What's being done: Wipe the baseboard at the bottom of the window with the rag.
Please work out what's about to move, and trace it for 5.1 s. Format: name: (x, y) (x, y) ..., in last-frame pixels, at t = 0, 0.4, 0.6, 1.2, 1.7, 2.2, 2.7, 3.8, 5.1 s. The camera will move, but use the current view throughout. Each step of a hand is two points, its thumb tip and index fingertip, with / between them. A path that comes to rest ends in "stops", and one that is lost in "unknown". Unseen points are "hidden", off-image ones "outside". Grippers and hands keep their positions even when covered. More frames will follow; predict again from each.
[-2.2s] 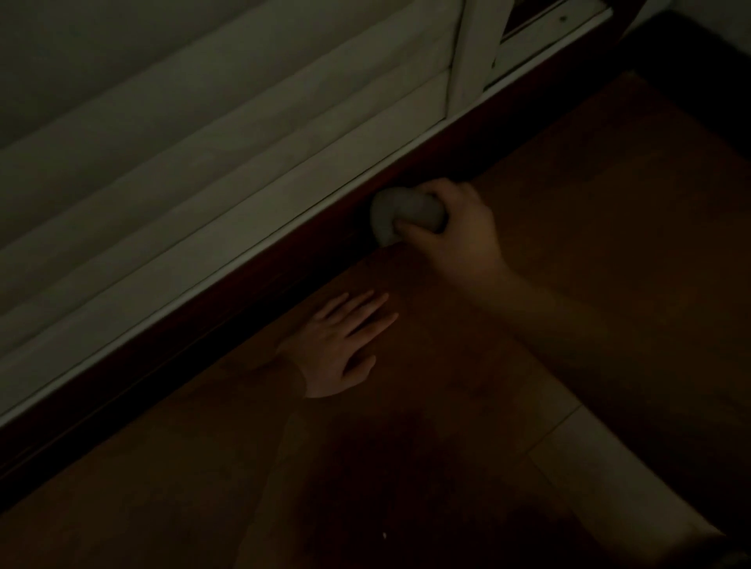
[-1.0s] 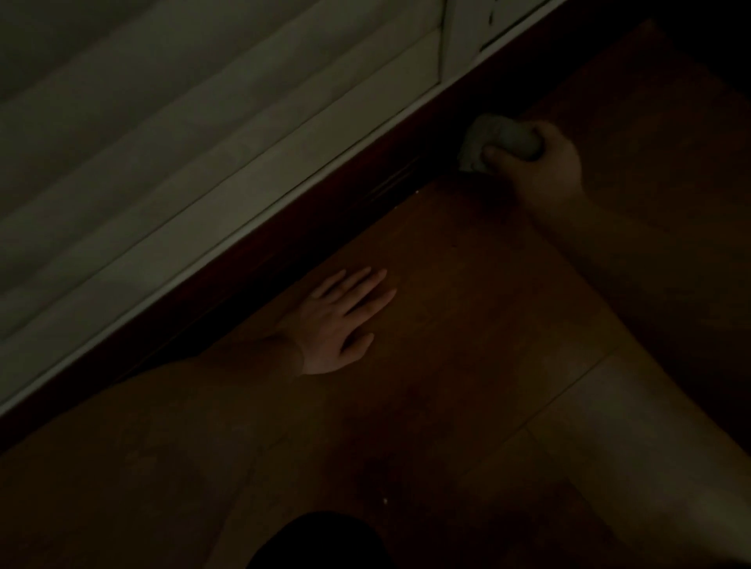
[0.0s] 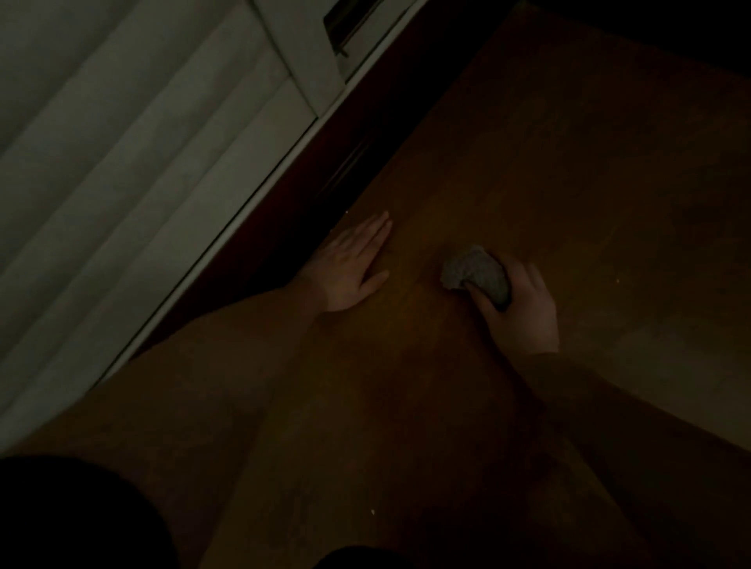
gray textured rag: (476, 273) (453, 241) (439, 217) (435, 208) (419, 207) (373, 207) (412, 150) (389, 147) (409, 96)
left hand: (391, 272)/(388, 221) (383, 272)/(387, 225) (381, 273)/(384, 228) (384, 274)/(390, 234) (383, 269)/(388, 236) (381, 271)/(378, 250) (381, 271)/(391, 226) stops
right hand: (469, 286)/(493, 252) (448, 250)/(464, 218) (435, 230)/(451, 195) (429, 218)/(437, 188) (407, 221)/(426, 186) (364, 221)/(378, 187) (408, 164)/(420, 133) (380, 158)/(396, 131) (398, 104)/(419, 82)

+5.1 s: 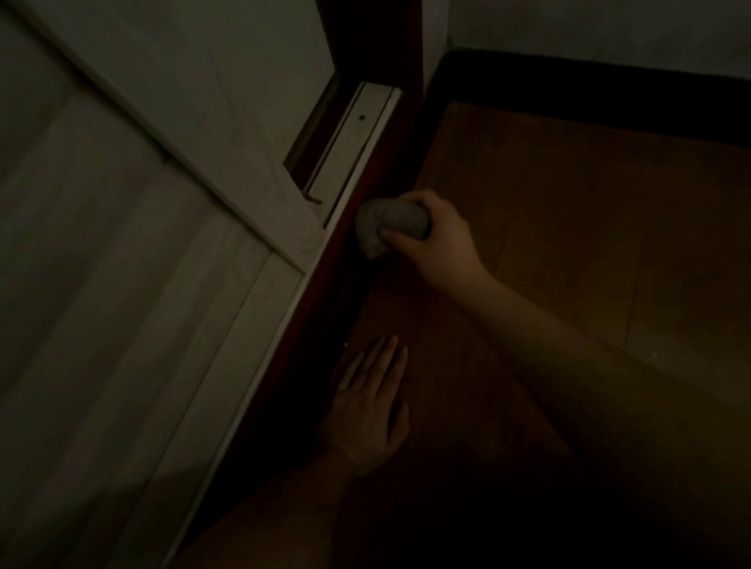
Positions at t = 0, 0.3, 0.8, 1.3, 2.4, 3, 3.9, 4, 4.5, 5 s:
gray textured rag: (390, 222) (418, 153) (512, 194) (583, 222) (440, 164) (464, 98) (440, 178) (459, 143) (459, 81) (421, 182)
left hand: (404, 401)/(400, 348) (404, 406)/(401, 350) (402, 395)/(399, 347) (448, 295)/(436, 249) (443, 299)/(436, 255) stops
right hand: (382, 232)/(395, 206) (408, 164)/(422, 144) (503, 206)/(519, 178) (559, 239)/(586, 204) (438, 180)/(438, 148) (465, 108)/(480, 84) (442, 196)/(447, 163) (457, 161)/(469, 131) (460, 96)/(466, 63) (431, 204)/(419, 165)

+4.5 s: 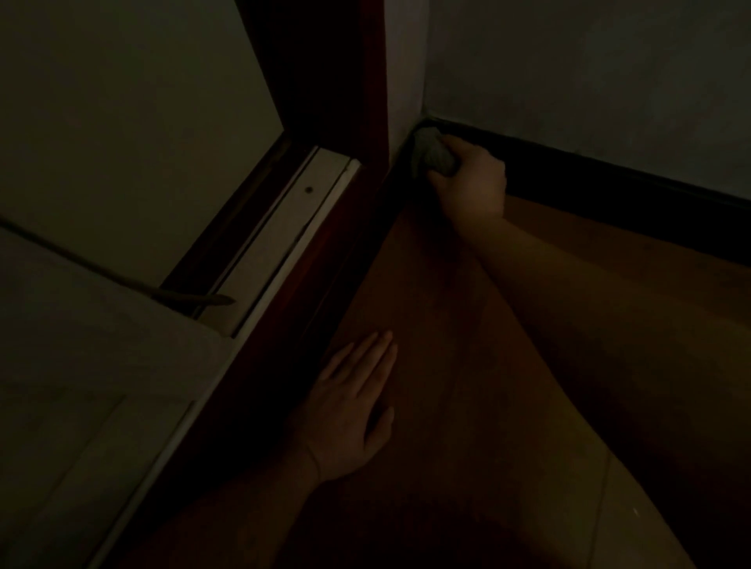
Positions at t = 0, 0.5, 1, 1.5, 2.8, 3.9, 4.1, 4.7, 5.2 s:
gray textured rag: (432, 152) (377, 267) (432, 128) (390, 206) (533, 198) (632, 257) (548, 200) (452, 148) (681, 216)
left hand: (394, 405)/(392, 344) (390, 407)/(390, 346) (393, 404)/(391, 345) (392, 405)/(391, 342) (391, 403)/(390, 346) (486, 364)/(486, 306) (484, 362)/(483, 307) (473, 364)/(474, 318) (481, 361)/(482, 310)
right hand: (432, 170)/(441, 134) (387, 294)/(377, 246) (435, 141)/(441, 112) (388, 229)/(389, 189) (531, 213)/(553, 197) (624, 273)/(653, 256) (542, 212)/(568, 201) (454, 155)/(466, 149) (674, 228)/(694, 226)

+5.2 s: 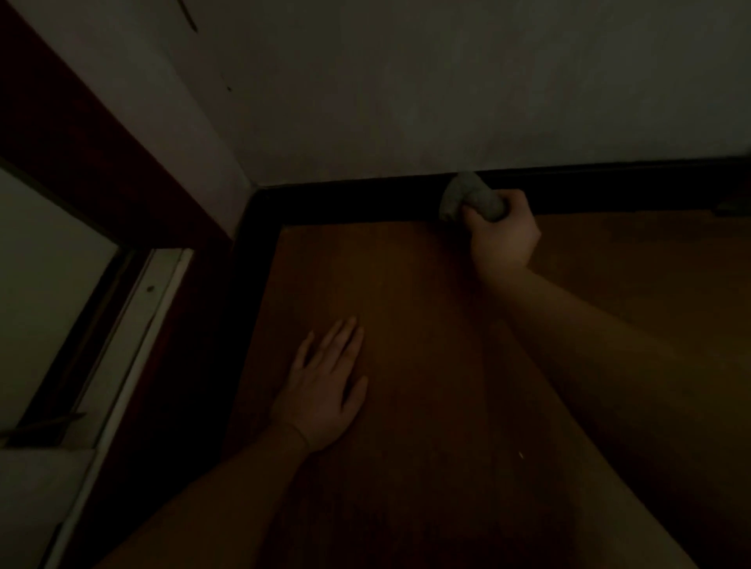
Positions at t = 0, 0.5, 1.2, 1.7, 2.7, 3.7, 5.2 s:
gray textured rag: (471, 197) (299, 203) (452, 176) (582, 229) (437, 240) (723, 202) (623, 200)
left hand: (366, 374)/(360, 328) (363, 372)/(363, 335) (361, 371)/(358, 327) (366, 368)/(357, 329) (467, 353)/(456, 314) (469, 354)/(460, 307) (468, 355)/(458, 307)
right hand: (468, 208)/(485, 201) (295, 209)/(315, 199) (453, 174)/(475, 182) (579, 237)/(602, 225) (436, 254)/(449, 235) (722, 212)/outside (620, 211)/(640, 184)

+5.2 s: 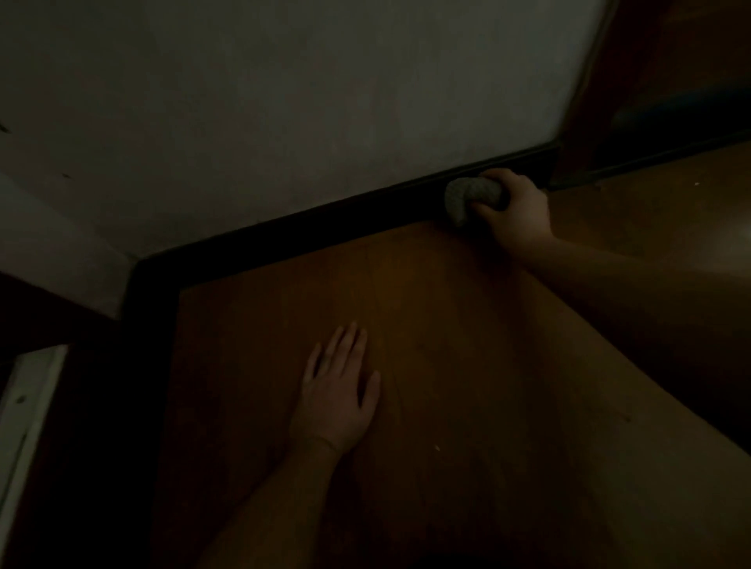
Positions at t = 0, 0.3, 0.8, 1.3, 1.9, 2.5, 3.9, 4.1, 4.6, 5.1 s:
gray textured rag: (472, 197) (542, 179) (434, 195) (368, 209) (565, 147) (517, 291) (276, 418) (263, 451) (318, 464) (324, 475)
left hand: (375, 369)/(361, 325) (375, 369)/(361, 326) (377, 367)/(364, 326) (374, 369)/(362, 325) (376, 371)/(361, 325) (376, 367)/(360, 328) outside/(206, 538) outside/(205, 540) outside/(207, 539) outside/(209, 545)
right hand: (471, 207)/(481, 181) (546, 187)/(558, 159) (432, 204)/(449, 170) (376, 220)/(377, 191) (570, 160)/(582, 131) (514, 303)/(525, 267) (291, 433)/(275, 393) (271, 466)/(258, 424) (336, 473)/(307, 424) (344, 473)/(313, 428)

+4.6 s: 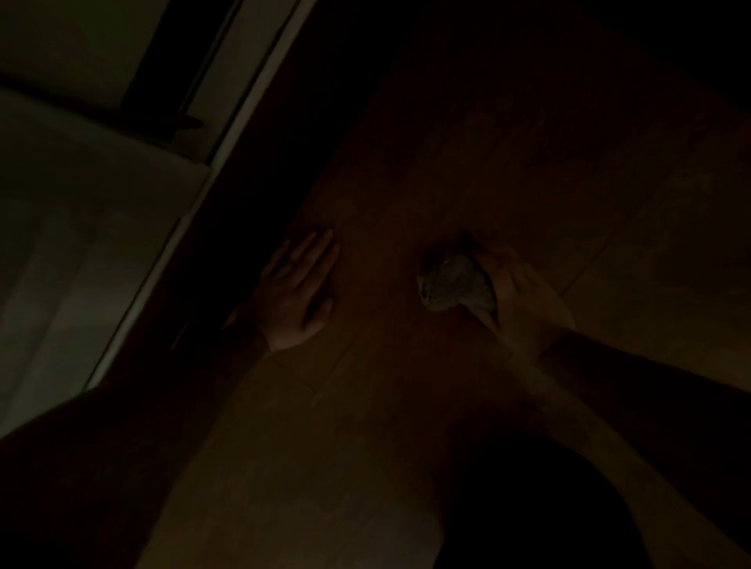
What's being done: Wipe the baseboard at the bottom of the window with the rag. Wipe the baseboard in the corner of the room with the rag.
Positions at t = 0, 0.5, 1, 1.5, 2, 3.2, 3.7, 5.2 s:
gray textured rag: (454, 279) (451, 289) (442, 282) outside hidden hidden hidden hidden
left hand: (332, 294)/(337, 240) (338, 301)/(334, 243) (339, 297)/(323, 243) outside/(434, 551) unknown
right hand: (460, 297)/(473, 244) (463, 301)/(474, 252) (460, 299)/(460, 257) outside unknown

